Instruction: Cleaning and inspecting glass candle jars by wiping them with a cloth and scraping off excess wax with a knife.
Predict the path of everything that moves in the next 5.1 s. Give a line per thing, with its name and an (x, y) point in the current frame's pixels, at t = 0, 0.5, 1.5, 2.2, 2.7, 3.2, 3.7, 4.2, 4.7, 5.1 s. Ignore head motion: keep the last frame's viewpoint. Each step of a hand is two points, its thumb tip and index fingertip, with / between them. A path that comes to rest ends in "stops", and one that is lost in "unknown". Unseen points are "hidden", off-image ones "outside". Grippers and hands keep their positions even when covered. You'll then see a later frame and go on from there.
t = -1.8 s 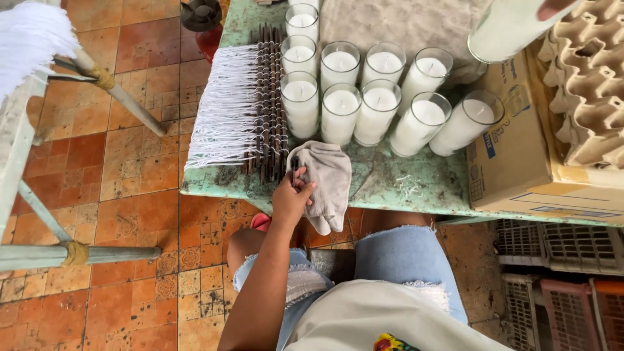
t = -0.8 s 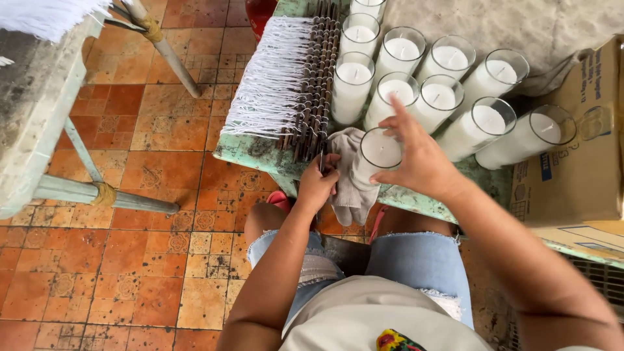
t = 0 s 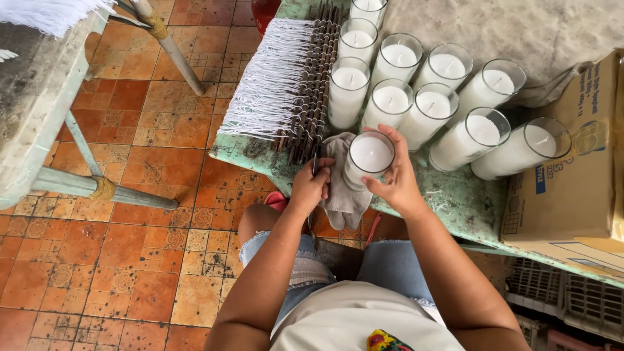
white candle in glass jar: (369, 160) (369, 160) (374, 166) (374, 171) (371, 174) stops
knife with black handle: (314, 167) (315, 165) (272, 173) (321, 195) (320, 191) (321, 193) (321, 191) (323, 190) stops
left hand: (327, 170)/(332, 163) (327, 170)/(332, 163) (246, 160)/(272, 150) (332, 181)/(341, 163) (330, 176)/(341, 160) (327, 176)/(342, 162) (327, 173)/(346, 162) (330, 172)/(347, 163) (333, 171)/(349, 163) (338, 174)/(353, 166)
right hand: (360, 179)/(382, 126) (348, 181)/(375, 134) (346, 182)/(391, 148) (344, 183)/(391, 147) (339, 183)/(385, 151) (344, 176)/(383, 152) (342, 177)/(381, 154) (340, 180)/(379, 154) (339, 185)/(377, 153) (342, 189)/(376, 150)

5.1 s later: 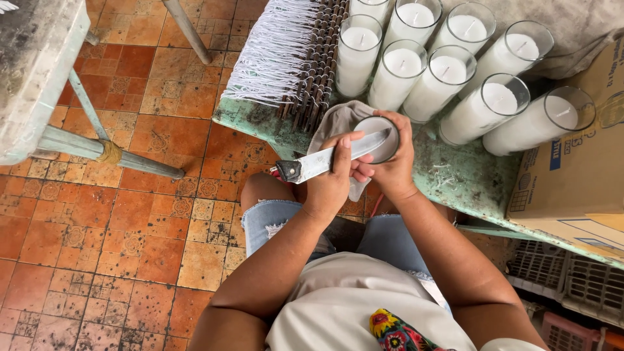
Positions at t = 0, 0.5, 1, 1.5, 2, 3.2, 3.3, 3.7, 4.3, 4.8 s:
left hand: (343, 140)/(359, 133) (347, 141)/(363, 134) (345, 134)/(360, 131) (341, 135)/(357, 124) (346, 141)/(359, 128) (360, 144)/(372, 141) (360, 145)/(372, 142) (353, 135)/(368, 129) (353, 137)/(366, 128) (355, 139)/(369, 133)
right hand: (347, 156)/(384, 117) (351, 167)/(379, 117) (352, 168)/(368, 114) (359, 162)/(385, 108) (353, 164)/(384, 110) (359, 179)/(367, 116) (359, 175)/(368, 117) (368, 167)/(359, 113) (354, 167)/(380, 108) (356, 172)/(375, 111)

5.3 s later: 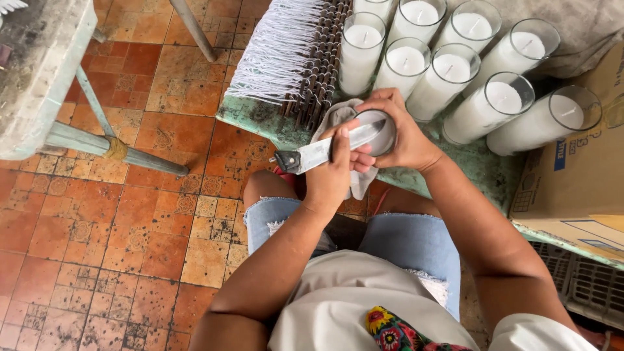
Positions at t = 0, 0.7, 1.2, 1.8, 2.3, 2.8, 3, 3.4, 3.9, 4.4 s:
knife with black handle: (329, 147) (337, 157) (339, 159) (330, 153) (331, 154) (333, 155) (333, 155) (336, 155) (332, 145) (332, 153)
left hand: (344, 130)/(358, 120) (351, 139)/(364, 129) (354, 140)/(368, 132) (341, 136)/(355, 124) (343, 136)/(357, 124) (347, 138)/(361, 130) (349, 139)/(362, 130) (353, 140)/(367, 136) (346, 131)/(363, 124) (347, 134)/(361, 122)
right hand: (363, 166)/(361, 107) (355, 167)/(379, 110) (357, 171)/(377, 111) (354, 166)/(380, 108) (354, 170)/(377, 111) (356, 166)/(374, 111) (356, 168)/(374, 111) (355, 172)/(369, 113) (367, 164)/(362, 110) (348, 162)/(378, 106)

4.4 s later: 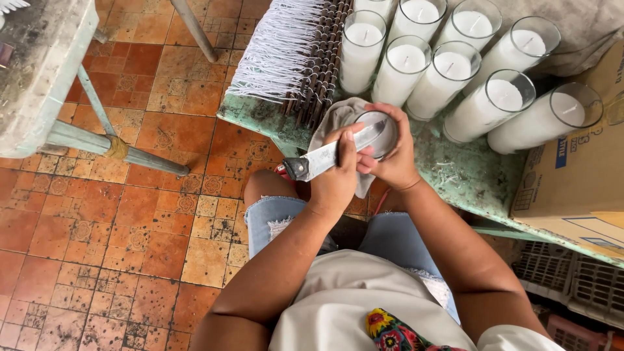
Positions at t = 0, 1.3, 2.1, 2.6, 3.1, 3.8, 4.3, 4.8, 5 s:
white candle in glass jar: (374, 136) (374, 136) (372, 131) (372, 131) (373, 133) (374, 133) (380, 123) (433, 162) (449, 159)
knife with black handle: (332, 152) (337, 153) (330, 149) (332, 152) (333, 151) (336, 145) (291, 131) (306, 134) (311, 134)
left hand: (348, 132)/(362, 121) (356, 138)/(369, 136) (344, 128)/(356, 115) (350, 132)/(363, 123) (351, 130)/(364, 124) (358, 136)/(372, 134) (298, 112)/(316, 99) (316, 118)/(329, 108) (322, 118)/(335, 111)
right hand: (349, 161)/(379, 105) (351, 168)/(370, 110) (344, 160)/(380, 99) (344, 149)/(376, 103) (352, 165)/(373, 104) (354, 161)/(368, 105) (360, 137)/(399, 91) (489, 152)/(453, 140) (485, 158)/(458, 146)

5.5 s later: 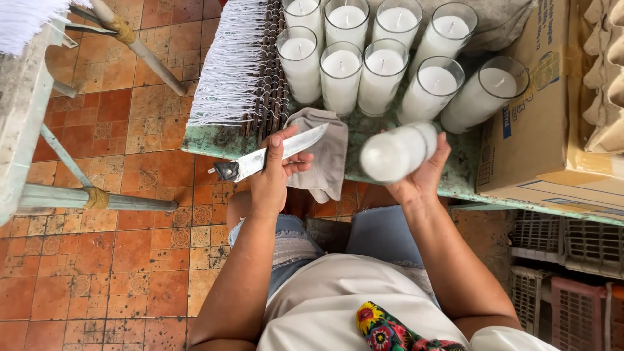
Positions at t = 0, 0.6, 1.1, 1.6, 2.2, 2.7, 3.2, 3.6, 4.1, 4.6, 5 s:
white candle in glass jar: (398, 152) (354, 152) (309, 130) (306, 134) (306, 139) (302, 138) (304, 135) (318, 127) (321, 130) (316, 129) (317, 133)
knife with black handle: (270, 154) (245, 158) (217, 133) (266, 125) (271, 132) (288, 117) (295, 105) (306, 76) (337, 89) (330, 87) (337, 98)
left hand: (273, 137)/(293, 127) (268, 148)/(265, 130) (268, 128)/(270, 124) (294, 122)/(287, 126) (296, 128)/(289, 133) (292, 114)/(279, 125) (293, 114)/(283, 119) (304, 97)/(298, 103) (327, 102)/(318, 99) (319, 105)/(310, 108) (322, 112)/(318, 113)
right hand: (442, 132)/(403, 127) (329, 179)/(355, 122) (314, 160)/(295, 115) (314, 163)/(297, 122) (315, 167)/(297, 129) (306, 167)/(286, 125) (302, 165)/(293, 120) (300, 149)/(318, 96) (309, 152)/(317, 97) (298, 152)/(319, 96) (300, 156)/(315, 93)

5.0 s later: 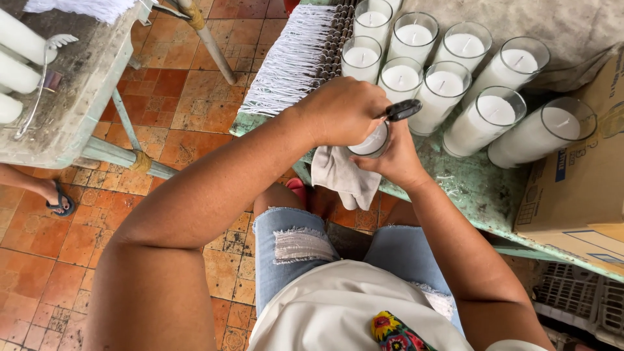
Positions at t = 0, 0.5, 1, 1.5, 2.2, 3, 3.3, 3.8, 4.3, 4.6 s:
knife with black handle: (400, 111) (399, 106) (394, 114) (401, 102) (392, 111) (392, 109) (395, 111) (395, 111) (391, 107) (378, 92)
left hand: (382, 121)/(378, 122) (387, 111)/(383, 113) (379, 120)/(374, 118) (378, 124)/(374, 127) (373, 127)/(368, 125) (374, 130)/(368, 128) (374, 131)/(367, 128) (371, 130)/(366, 129) (371, 130)/(367, 129) (380, 128)/(373, 128)
right hand: (347, 160)/(376, 103) (347, 147)/(391, 109) (348, 156)/(373, 107) (349, 157)/(390, 116) (342, 158)/(379, 110) (343, 157)/(379, 108) (340, 162)/(373, 115) stops

